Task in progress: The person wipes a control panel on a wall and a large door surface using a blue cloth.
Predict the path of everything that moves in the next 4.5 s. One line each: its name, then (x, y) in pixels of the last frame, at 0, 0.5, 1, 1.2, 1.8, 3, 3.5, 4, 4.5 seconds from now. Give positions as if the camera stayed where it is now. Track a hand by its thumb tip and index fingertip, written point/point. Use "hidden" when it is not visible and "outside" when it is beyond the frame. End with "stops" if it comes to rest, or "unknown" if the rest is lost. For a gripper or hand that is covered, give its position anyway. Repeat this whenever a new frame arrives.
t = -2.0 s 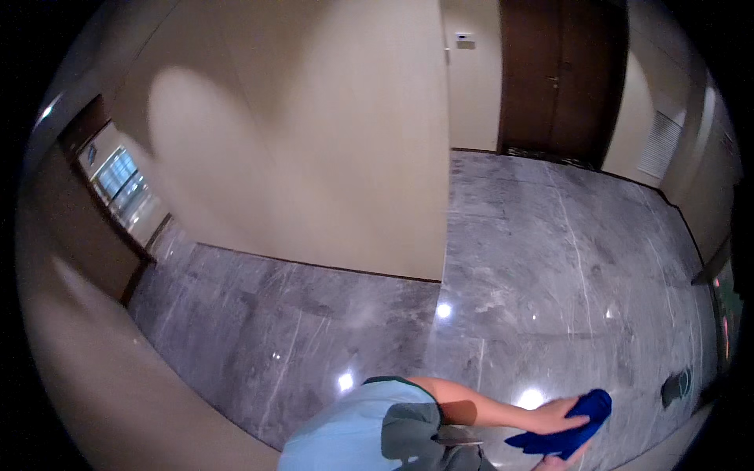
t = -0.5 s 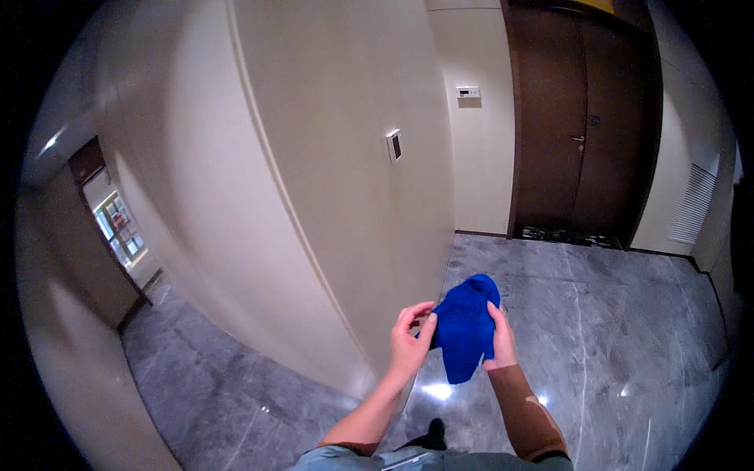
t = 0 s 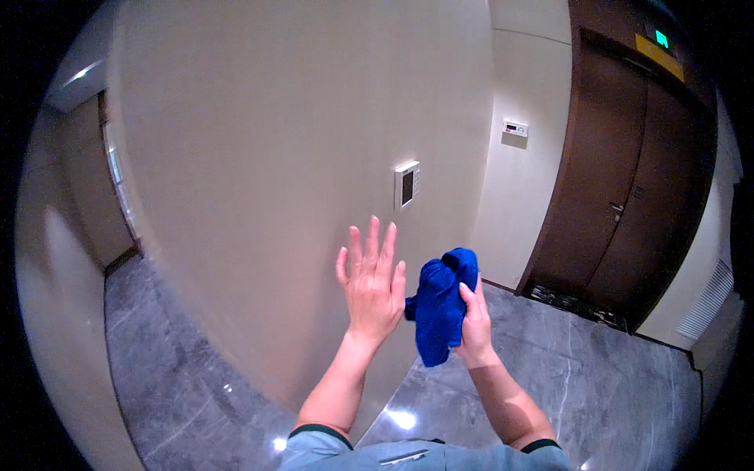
blue cloth: (439, 304) (410, 185) (419, 183) (418, 208) (433, 245) (422, 166) (431, 201) stops
left hand: (397, 268)/(389, 230) (357, 238)/(347, 210) (341, 220)/(329, 191) (349, 243)/(340, 215) (356, 245)/(343, 220) (364, 239)/(359, 209) stops
right hand: (462, 285)/(463, 259) (413, 194)/(400, 182) (415, 167)/(404, 160) (417, 187)/(406, 173) (428, 229)/(419, 202) (425, 165)/(422, 145) (426, 171)/(422, 149) (423, 169)/(419, 146) (426, 157)/(424, 135)

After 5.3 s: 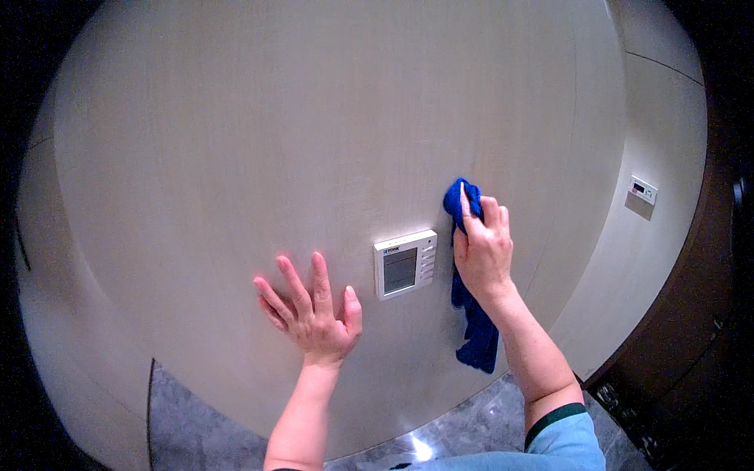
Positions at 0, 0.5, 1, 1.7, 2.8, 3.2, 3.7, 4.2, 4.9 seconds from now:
blue cloth: (465, 277) (449, 283) (377, 301) (375, 351) (374, 251) (393, 309) (410, 308) (415, 310) (427, 410)
left hand: (343, 294)/(317, 255) (345, 288)/(320, 249) (335, 287)/(320, 250) (332, 291)/(323, 251) (330, 285)/(325, 251) (336, 282)/(330, 247) (334, 277)/(330, 243) (329, 281)/(325, 248) (418, 404)/(422, 400)
right hand: (473, 221)/(470, 185) (447, 227)/(430, 207) (382, 309)/(366, 282) (385, 322)/(372, 303) (377, 276)/(361, 246) (396, 303)/(397, 279) (420, 289)/(421, 263) (424, 288)/(436, 275) (448, 384)/(434, 366)

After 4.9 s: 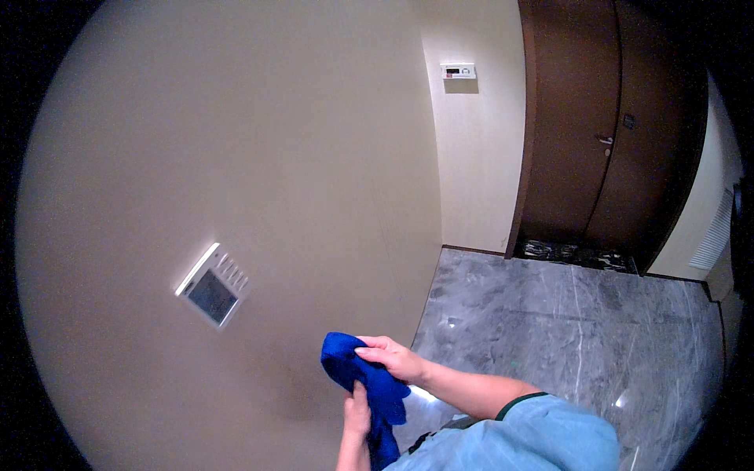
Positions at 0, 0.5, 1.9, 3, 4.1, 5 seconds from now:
blue cloth: (368, 379) (451, 242) (488, 81) (450, 86) (472, 74) (480, 98)
left hand: (359, 379)/(362, 372) (418, 258)/(422, 250) (457, 90)/(458, 89) (433, 94)/(434, 93) (476, 97)/(474, 94) (453, 96)/(458, 94)
right hand: (359, 350)/(336, 343) (481, 213)/(467, 214) (492, 68)/(491, 63) (444, 88)/(444, 84) (480, 62)/(474, 55) (502, 81)/(492, 79)

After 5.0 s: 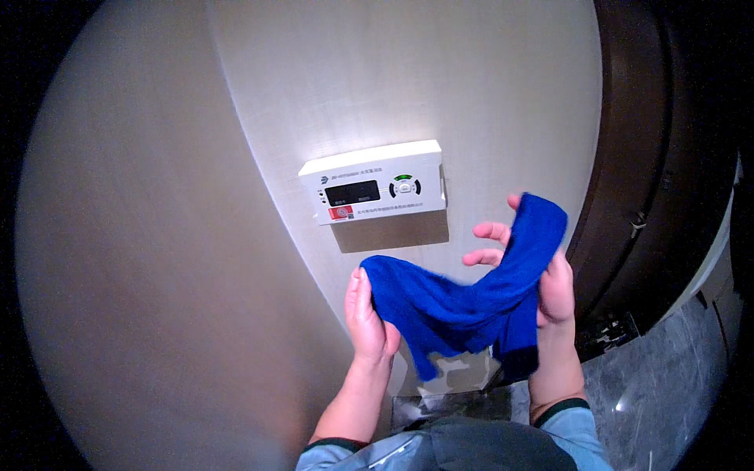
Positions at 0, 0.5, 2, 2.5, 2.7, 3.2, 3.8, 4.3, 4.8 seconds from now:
blue cloth: (459, 306) (435, 235) (370, 223) (381, 232) (422, 246) (447, 257) (420, 262) (315, 283) (372, 296)
left hand: (358, 276)/(373, 267) (349, 276)/(359, 254) (395, 296)/(401, 283) (411, 299)/(418, 284) (424, 299)/(429, 287) (414, 307)/(421, 298) (400, 310)/(408, 296) (346, 314)/(347, 299) (331, 286)/(308, 257)
right hand: (548, 224)/(503, 210) (477, 224)/(482, 183) (344, 222)/(335, 199) (373, 240)/(363, 217) (418, 237)/(415, 216) (463, 234)/(464, 219) (438, 233)/(437, 217) (310, 255)/(319, 251) (409, 295)/(392, 291)

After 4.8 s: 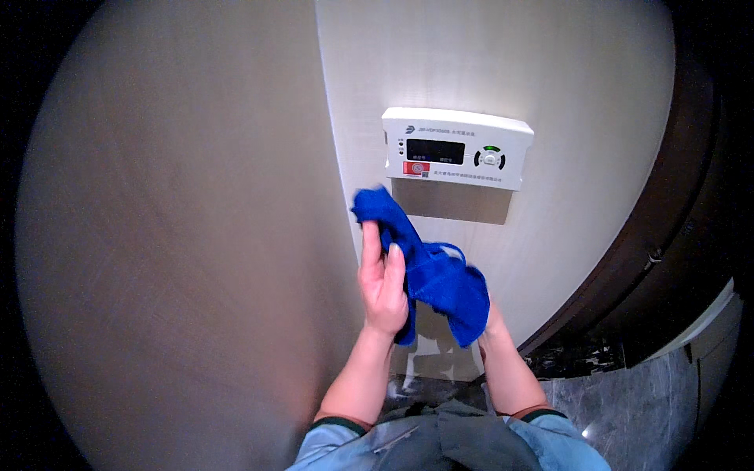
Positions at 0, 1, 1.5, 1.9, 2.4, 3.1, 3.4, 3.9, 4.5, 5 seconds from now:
blue cloth: (422, 268) (498, 249) (542, 110) (501, 166) (487, 158) (469, 152) (530, 171) (531, 152) (511, 240) (483, 237)
left hand: (386, 250)/(363, 213) (484, 284)/(490, 233) (458, 295)/(469, 285) (456, 299)/(467, 295) (448, 290)/(458, 287) (434, 292)/(444, 289) (448, 298)/(457, 296) (452, 302)/(461, 301) (453, 304)/(462, 302) (455, 306)/(468, 308)
right hand: (456, 274)/(437, 266) (483, 266)/(502, 233) (545, 105)/(552, 91) (510, 119)/(525, 118) (452, 105)/(467, 101) (455, 96)/(471, 97) (534, 117)/(546, 119) (529, 146)/(540, 140) (514, 232)/(519, 219) (485, 208)/(497, 202)

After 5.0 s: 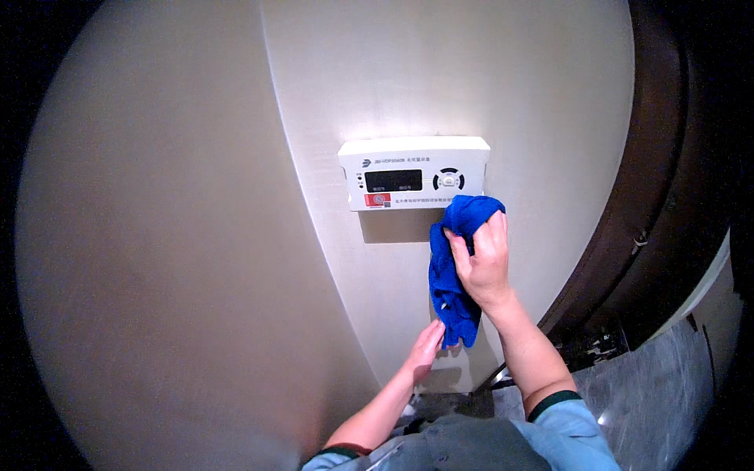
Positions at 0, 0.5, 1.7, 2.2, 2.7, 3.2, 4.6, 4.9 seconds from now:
blue cloth: (454, 259) (395, 311) (353, 148) (387, 312) (446, 336) (545, 372) outside hidden
left hand: (440, 324)/(453, 324) (390, 316)/(409, 302) (405, 307)/(409, 301) (371, 298)/(404, 284) (439, 323)/(445, 324) (544, 355)/(547, 360) outside unknown
right hand: (452, 232)/(463, 226) (389, 285)/(406, 280) (358, 189)/(347, 175) (407, 321)/(408, 298) (454, 357)/(459, 343) (543, 391)/(550, 380) outside unknown

